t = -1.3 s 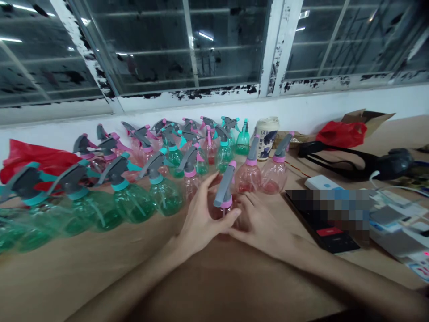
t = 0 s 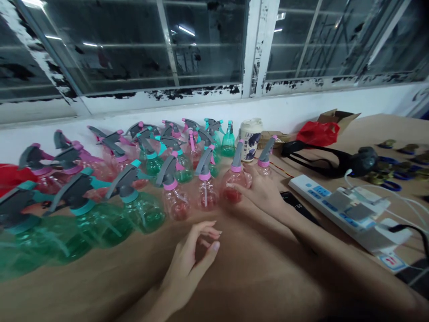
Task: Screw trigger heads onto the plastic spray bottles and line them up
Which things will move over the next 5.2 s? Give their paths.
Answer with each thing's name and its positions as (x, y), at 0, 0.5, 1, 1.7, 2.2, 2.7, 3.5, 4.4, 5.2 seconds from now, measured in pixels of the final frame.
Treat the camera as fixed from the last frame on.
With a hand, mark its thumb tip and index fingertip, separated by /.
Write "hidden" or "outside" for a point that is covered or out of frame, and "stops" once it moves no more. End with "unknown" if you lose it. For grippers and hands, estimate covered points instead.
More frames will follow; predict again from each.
pink spray bottle with grey trigger: (235, 176) (237, 203) (188, 254) (165, 248) (164, 249) (164, 246) stops
left hand: (213, 241)/(214, 227) (225, 234)/(219, 213) (193, 241)/(191, 221) (170, 230)/(177, 223) (173, 229)/(176, 230) (169, 231)/(174, 229) (172, 232)/(179, 217) (170, 227)/(175, 223) (173, 223)/(174, 217)
right hand: (232, 184)/(243, 167) (233, 220)/(240, 198) (169, 315)/(187, 243) (211, 268)/(202, 239) (210, 264)/(203, 238) (207, 265)/(200, 237) (208, 263)/(199, 237) stops

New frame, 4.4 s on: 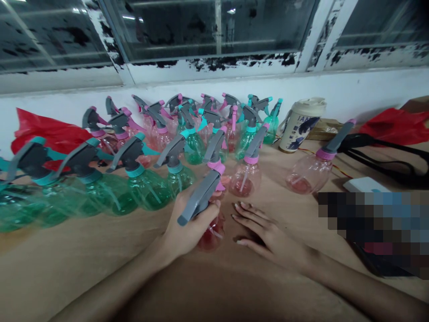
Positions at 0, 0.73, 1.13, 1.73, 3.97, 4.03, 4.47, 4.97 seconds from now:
pink spray bottle with grey trigger: (207, 216) (206, 216) (204, 217) (204, 216) (203, 220) (204, 220) (223, 222) (244, 224)
left hand: (216, 201)/(222, 198) (220, 197)/(220, 192) (213, 203)/(217, 199) (211, 203)/(217, 198) (211, 204)/(213, 203) (212, 205)/(214, 202) unknown

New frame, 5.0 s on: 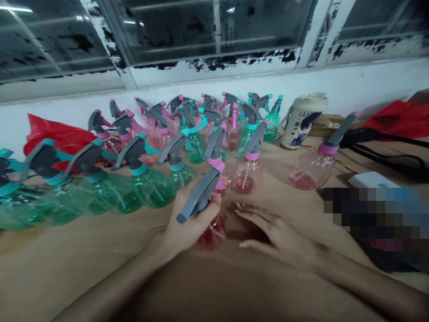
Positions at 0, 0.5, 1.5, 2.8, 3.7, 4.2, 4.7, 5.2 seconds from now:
pink spray bottle with grey trigger: (245, 218) (267, 220) (286, 160) stops
pink spray bottle with grey trigger: (318, 160) (318, 160) (318, 160) (333, 170) (186, 243) (190, 234) (194, 224) (196, 224)
right hand: (246, 245)/(237, 211) (255, 253)/(260, 212) (278, 170)/(287, 157) (346, 154)/(343, 153) (179, 284)/(188, 236) (229, 247)/(224, 219) (228, 248)/(222, 219) (231, 245)/(224, 217)

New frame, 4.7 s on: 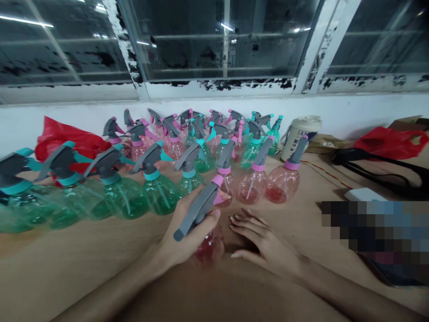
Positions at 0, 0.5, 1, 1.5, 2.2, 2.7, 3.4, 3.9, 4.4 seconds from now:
left hand: (215, 210)/(215, 212) (215, 211)/(224, 200) (217, 209)/(222, 205) (219, 208)/(216, 208) (217, 211)/(216, 208) unknown

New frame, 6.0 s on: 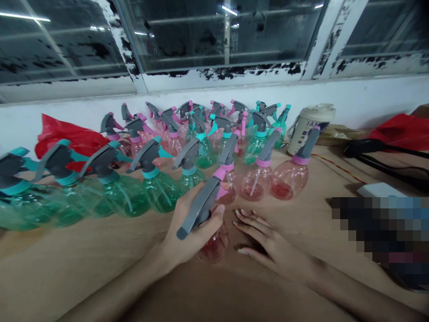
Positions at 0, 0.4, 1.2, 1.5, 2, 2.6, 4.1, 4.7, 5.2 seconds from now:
pink spray bottle with grey trigger: (209, 227) (209, 228) (296, 234) (346, 185) (327, 167) (328, 173) stops
green spray bottle with grey trigger: hidden hidden hidden hidden hidden hidden outside (102, 263) (191, 246)
left hand: (222, 209)/(216, 210) (221, 210)/(218, 208) (330, 245)/(298, 185) (292, 240)/(284, 205) (277, 239)/(275, 212) (234, 246)/(236, 224) outside (92, 298)/(84, 245) (206, 233)/(215, 213)
right hand: (244, 252)/(234, 223) (243, 257)/(234, 224) (291, 269)/(282, 218) (340, 206)/(342, 180) (324, 179)/(324, 158) (338, 208)/(347, 177) outside/(4, 268) (113, 317)/(125, 232) (203, 295)/(195, 223)

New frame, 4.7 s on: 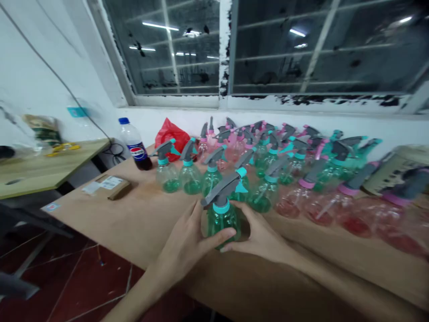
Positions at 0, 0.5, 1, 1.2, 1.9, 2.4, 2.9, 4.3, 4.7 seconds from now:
green spray bottle with grey trigger: (223, 215) (282, 229) (293, 224) (296, 224) (301, 224) stops
left hand: (230, 231)/(219, 200) (307, 221)/(311, 210) (304, 216)/(310, 215) (305, 217)/(317, 214) (307, 219)/(320, 214) (310, 217)/(313, 216) (309, 213)/(313, 214) (308, 214)/(311, 217) (307, 215)/(314, 214)
right hand: (225, 252)/(228, 202) (285, 271)/(276, 215) (312, 253)/(298, 232) stops

